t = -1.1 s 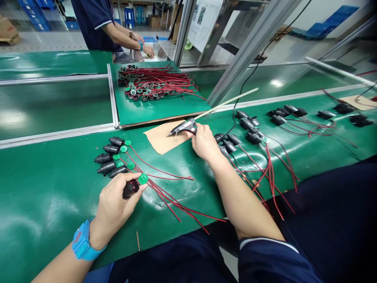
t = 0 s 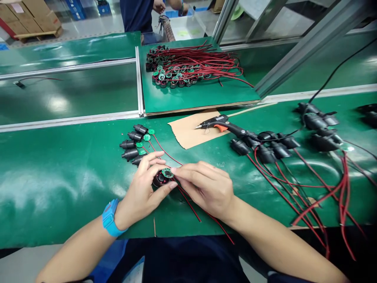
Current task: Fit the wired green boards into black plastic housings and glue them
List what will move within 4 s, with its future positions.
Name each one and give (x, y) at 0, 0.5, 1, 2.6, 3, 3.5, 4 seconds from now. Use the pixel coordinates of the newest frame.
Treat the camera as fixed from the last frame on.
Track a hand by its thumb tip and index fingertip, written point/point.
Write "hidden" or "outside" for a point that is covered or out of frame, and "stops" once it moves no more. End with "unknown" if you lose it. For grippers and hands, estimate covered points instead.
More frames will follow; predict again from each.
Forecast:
black housing with wired green board: (138, 160) (138, 160) (138, 160) (147, 162) (153, 166) (148, 164) (150, 165)
left hand: (174, 183)/(172, 171) (174, 186)/(175, 177) (165, 178)/(171, 179) (151, 166)/(149, 157) (163, 169)/(158, 156) (163, 165)/(158, 154) (166, 166)/(160, 155)
right hand: (181, 175)/(173, 174) (182, 188)/(168, 180) (179, 184)/(169, 171) (182, 172)/(181, 160) (170, 168)/(166, 171) (170, 175)/(170, 176) (171, 175)/(173, 179)

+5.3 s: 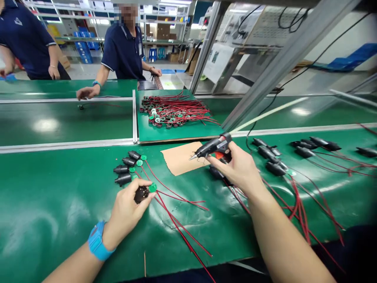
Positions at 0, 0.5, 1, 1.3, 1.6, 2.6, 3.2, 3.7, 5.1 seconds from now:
black hot glue gun: (215, 147) (194, 177) (192, 179) (187, 173) (201, 152) (195, 156) stops
black housing with wired green board: (141, 193) (144, 197) (145, 199) (143, 201) (139, 201) (146, 195) (155, 194) (156, 196) (164, 206)
left hand: (152, 193)/(150, 186) (156, 197)/(152, 189) (158, 199)/(153, 190) (158, 200)/(154, 191) (154, 200)/(150, 191) (157, 200)/(155, 179) (162, 202)/(164, 188) (162, 201)/(167, 188) (155, 224)/(172, 191)
right hand: (208, 156)/(217, 152) (189, 175)/(191, 168) (190, 177)/(188, 168) (190, 171)/(191, 166) (198, 163)/(207, 154) (162, 195)/(164, 194) (174, 199)/(163, 194) (171, 204)/(160, 201) (174, 219)/(161, 208)

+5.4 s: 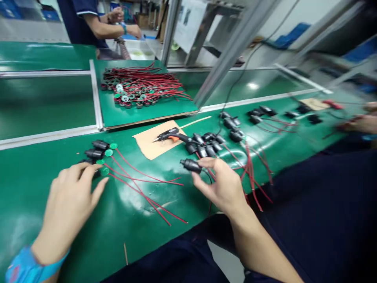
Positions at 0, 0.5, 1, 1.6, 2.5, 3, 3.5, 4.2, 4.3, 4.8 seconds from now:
black hot glue gun: (170, 134) (170, 134) (170, 134) (170, 134) (154, 157) (151, 159) (170, 133) (162, 137) stops
black housing with wired green board: (191, 165) (236, 144) hidden hidden hidden hidden hidden hidden hidden hidden
black housing with wired green board: (92, 171) (96, 174) (106, 181) (103, 190) (99, 189) (99, 189) (98, 189) (103, 193) (109, 187) (120, 185)
left hand: (108, 178)/(103, 168) (98, 176)/(96, 169) (119, 181)/(117, 169) (121, 185)/(120, 175) (120, 184)/(117, 175) (121, 184)/(117, 174) (119, 184)/(113, 176) (126, 187)/(120, 171) (128, 188)/(123, 168) (132, 191)/(131, 173)
right hand: (197, 171)/(201, 165) (231, 148)/(240, 149) (184, 167)/(183, 159) (170, 139)/(179, 131) (157, 161)/(160, 156) (157, 161)/(161, 157) (171, 142)/(180, 134) (129, 183)/(130, 181) (132, 178)/(134, 176) (144, 178)/(132, 180)

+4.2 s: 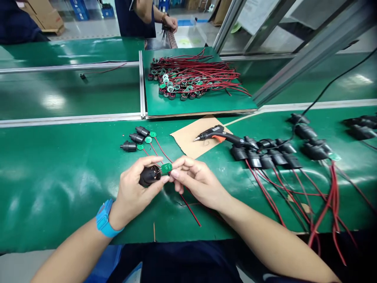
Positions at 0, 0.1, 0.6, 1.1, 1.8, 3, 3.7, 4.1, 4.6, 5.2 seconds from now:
black housing with wired green board: (150, 175) (155, 171) (165, 172) (166, 171) (163, 174) (265, 168) (292, 158) hidden hidden hidden
black housing with wired green board: (129, 146) (129, 146) (129, 146) (129, 146) (129, 146) (135, 146) (135, 155) (144, 167) (147, 173) (140, 170)
left hand: (165, 176)/(162, 160) (166, 177)/(165, 157) (170, 181)/(171, 163) (171, 178)/(173, 162) (166, 174)/(171, 166) (141, 156)/(142, 144) (146, 158)/(139, 148) (158, 169)/(155, 156) (163, 170)/(158, 159) (155, 168)/(150, 158)
right hand: (171, 172)/(170, 171) (174, 169)/(174, 168) (186, 172)/(175, 171) (182, 182)/(172, 177) (177, 182)/(173, 177) (265, 175)/(279, 166) (267, 155)/(277, 152) (168, 174)/(162, 168) (169, 170)/(165, 173) (251, 138)/(247, 137)

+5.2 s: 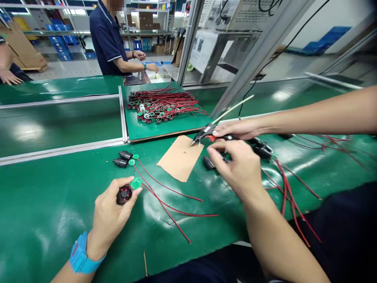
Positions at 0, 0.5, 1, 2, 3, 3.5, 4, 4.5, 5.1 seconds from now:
black hot glue gun: (206, 132) (198, 140) (189, 150) (174, 168) (195, 151) stops
black housing with wired green board: (124, 194) (126, 196) (132, 197) (132, 198) (131, 201) (141, 192) (141, 193) (138, 194) (142, 195)
left hand: (138, 189)/(132, 180) (141, 190)/(137, 181) (147, 193)/(143, 185) (152, 197)/(145, 188) (149, 198)/(144, 186) (154, 201)/(154, 187) (153, 199)/(158, 193) (147, 194)/(153, 196) (147, 199)/(153, 200)
right hand: (208, 151)/(206, 150) (199, 144)/(210, 144) (188, 157)/(197, 153) (178, 165)/(179, 161) (157, 191)/(152, 187) (162, 191)/(154, 190) (162, 203)/(150, 198) (158, 197)/(155, 198) (158, 209)/(152, 194)

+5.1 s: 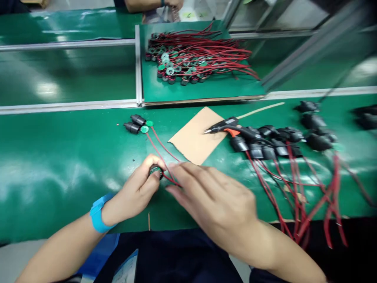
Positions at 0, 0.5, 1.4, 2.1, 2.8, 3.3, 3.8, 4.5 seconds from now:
black hot glue gun: (225, 126) (225, 126) (225, 126) (223, 124) (206, 148) (202, 148) (211, 132) (213, 130)
black housing with wired green board: (156, 171) (254, 164) hidden hidden hidden hidden hidden hidden
black housing with wired green board: (132, 127) (132, 127) (129, 149) (134, 155) (147, 164) (148, 165) (142, 164) (152, 164)
left hand: (158, 172)/(164, 174) (142, 150)/(142, 126) (145, 149)/(139, 138) (148, 155)/(141, 147) (162, 167)/(155, 158) (162, 168)/(156, 158) (158, 165)/(152, 157) (161, 169)/(160, 151)
right hand: (171, 185)/(165, 169) (256, 172)/(268, 163) (215, 146)/(215, 140) (221, 132)/(237, 132) (202, 149)/(207, 139) (202, 149)/(202, 142) (210, 141)/(221, 135) (167, 163)/(168, 160)

